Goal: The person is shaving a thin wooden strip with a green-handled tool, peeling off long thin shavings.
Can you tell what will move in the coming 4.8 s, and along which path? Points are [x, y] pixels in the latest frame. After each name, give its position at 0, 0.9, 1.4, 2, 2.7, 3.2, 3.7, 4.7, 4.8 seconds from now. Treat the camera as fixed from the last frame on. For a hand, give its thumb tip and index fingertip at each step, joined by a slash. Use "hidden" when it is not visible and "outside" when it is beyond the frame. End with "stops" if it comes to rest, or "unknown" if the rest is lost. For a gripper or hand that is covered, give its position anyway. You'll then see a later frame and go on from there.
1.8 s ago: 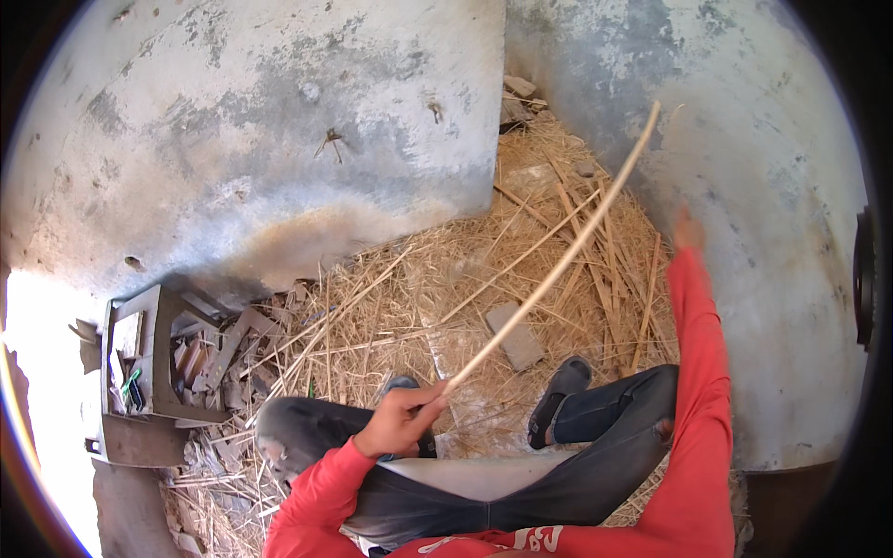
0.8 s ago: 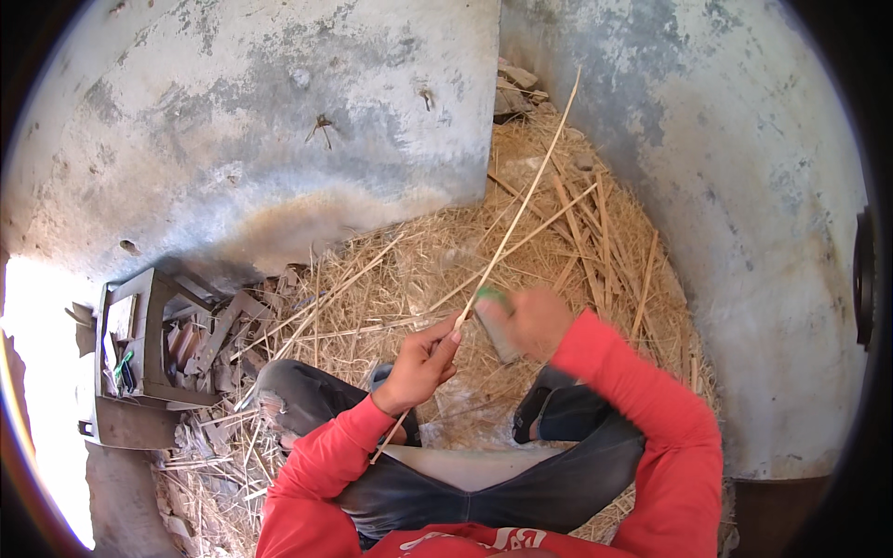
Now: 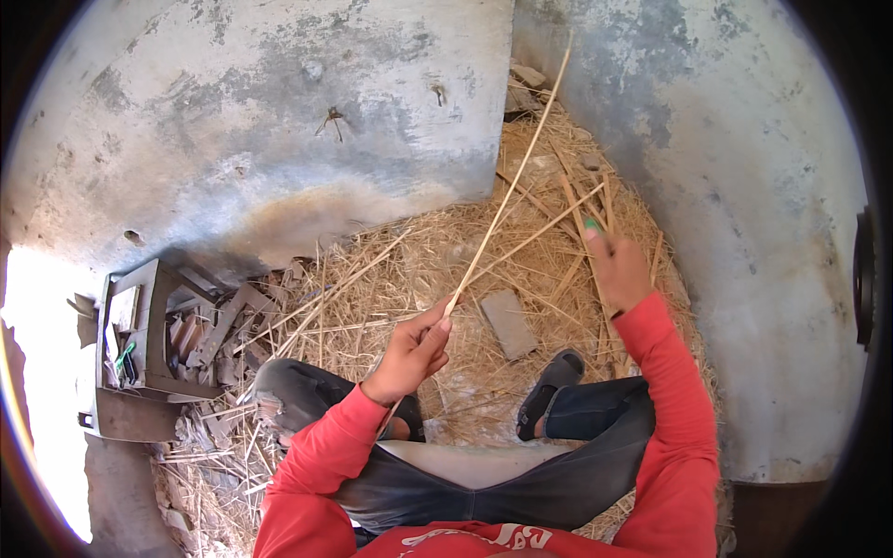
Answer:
long thin wooden strip: [483, 247] [513, 272] [472, 262] [500, 267] [509, 258] [495, 261] [529, 273] [548, 293] [551, 295]
green-handled utility knife: [593, 227] [558, 228] [537, 255] [505, 295] [500, 303] [496, 310] [555, 276] [654, 213] [637, 216]
left hand: [447, 324]/[460, 302] [455, 362]/[461, 336] [438, 349]/[437, 321] [468, 344]/[466, 316] [466, 356]/[464, 319] [472, 331]/[468, 303] [472, 371]/[472, 336] [480, 390]/[487, 358] [483, 389]/[490, 357]
right hand: [588, 234]/[590, 243] [550, 235]/[563, 265] [649, 208]/[649, 233] [491, 306]/[503, 304] [638, 201]/[643, 235] [484, 320]/[511, 317] [652, 185]/[652, 210] [647, 200]/[626, 213] [627, 206]/[611, 220]

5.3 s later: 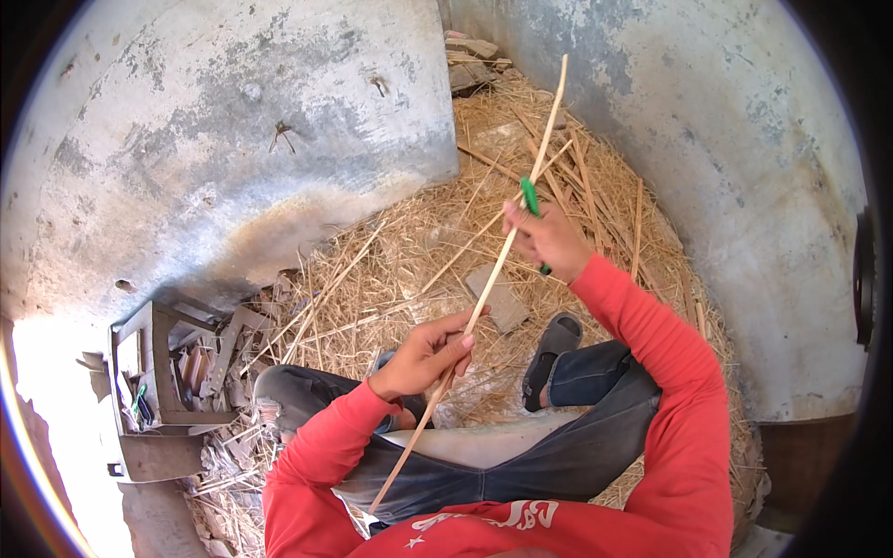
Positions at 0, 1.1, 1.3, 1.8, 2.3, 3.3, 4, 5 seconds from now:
long thin wooden strip: [491, 282] [447, 296] [463, 307] [442, 293] [490, 262] [473, 262] [466, 256] [481, 226]
green-handled utility knife: [533, 208] [479, 260] [504, 237] [566, 180] [545, 185] [514, 199] [497, 207] [490, 270]
left hand: [470, 339]/[487, 310] [435, 329]/[447, 313] [448, 344]/[460, 326] [436, 328]/[446, 305] [455, 345]/[457, 315] [447, 341]/[451, 311] [445, 328]/[447, 298] [458, 324]/[449, 296]
right hand: [509, 203]/[510, 236] [470, 269]/[487, 267] [545, 171]/[557, 200] [541, 185]/[551, 196] [518, 190]/[520, 205] [507, 208]/[510, 220] [488, 227]/[487, 232] [469, 277]/[483, 274]

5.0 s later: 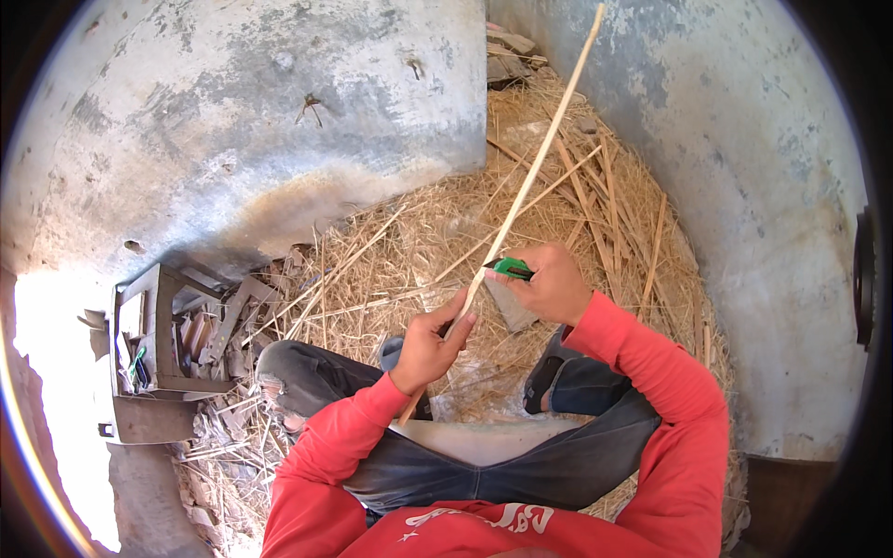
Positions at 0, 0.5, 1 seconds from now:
green-handled utility knife: [513, 269] [514, 270] [504, 329]
right hand: [492, 274]/[505, 272] [495, 276]/[505, 272] [500, 352]/[513, 343]

